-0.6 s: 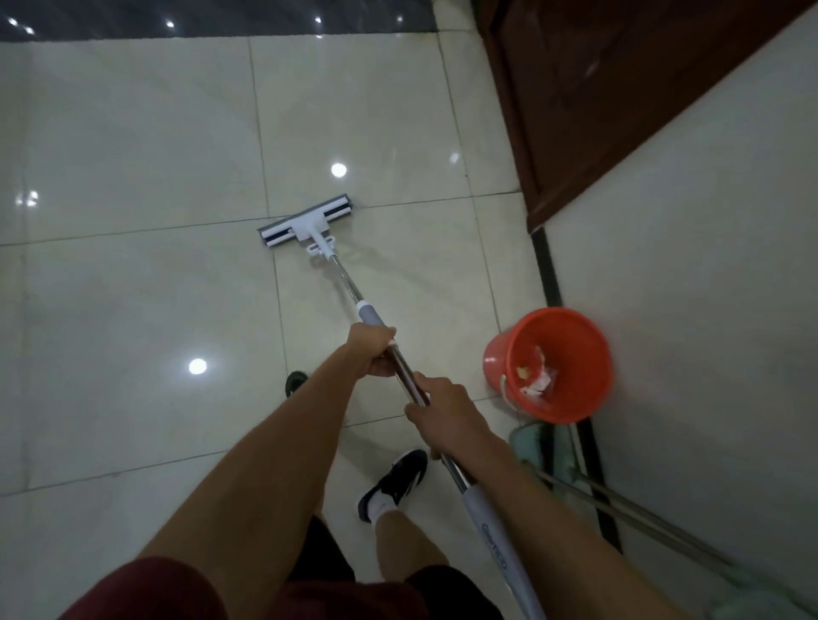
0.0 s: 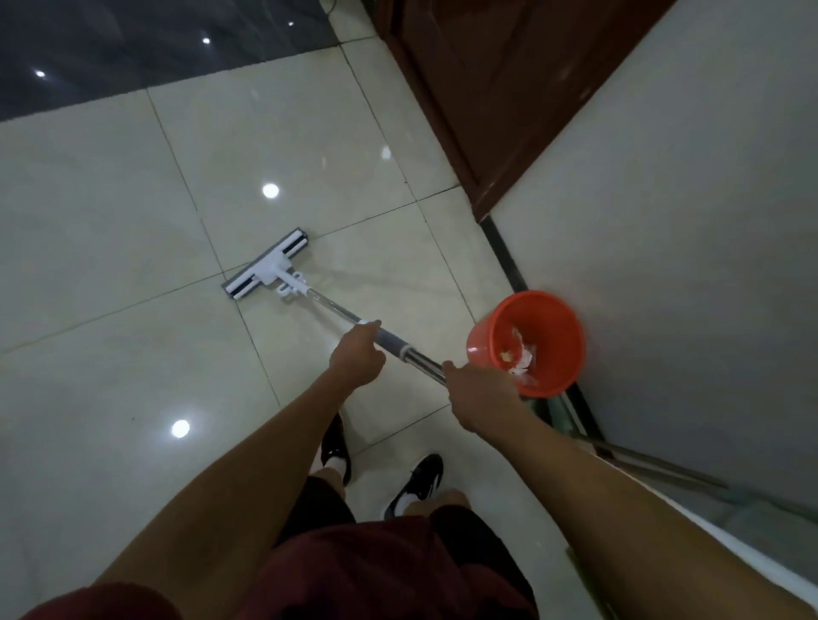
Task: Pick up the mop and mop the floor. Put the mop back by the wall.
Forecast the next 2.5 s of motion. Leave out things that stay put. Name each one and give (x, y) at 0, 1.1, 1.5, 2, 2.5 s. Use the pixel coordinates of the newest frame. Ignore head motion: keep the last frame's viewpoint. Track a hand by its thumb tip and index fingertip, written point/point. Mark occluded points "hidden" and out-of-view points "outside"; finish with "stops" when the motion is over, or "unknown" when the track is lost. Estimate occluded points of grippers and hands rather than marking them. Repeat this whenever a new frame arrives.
sponge mop with steel and white handle: (414, 358) (480, 180) (472, 137) (568, 106) (690, 73)
left hand: (373, 350)/(375, 322) (446, 210)/(442, 204) (435, 179)/(440, 168) (520, 150)/(526, 139) (634, 127)/(633, 121)
right hand: (459, 390)/(450, 366) (519, 157)/(524, 162) (525, 89)/(527, 94) (633, 48)/(632, 53) outside/(780, 2)

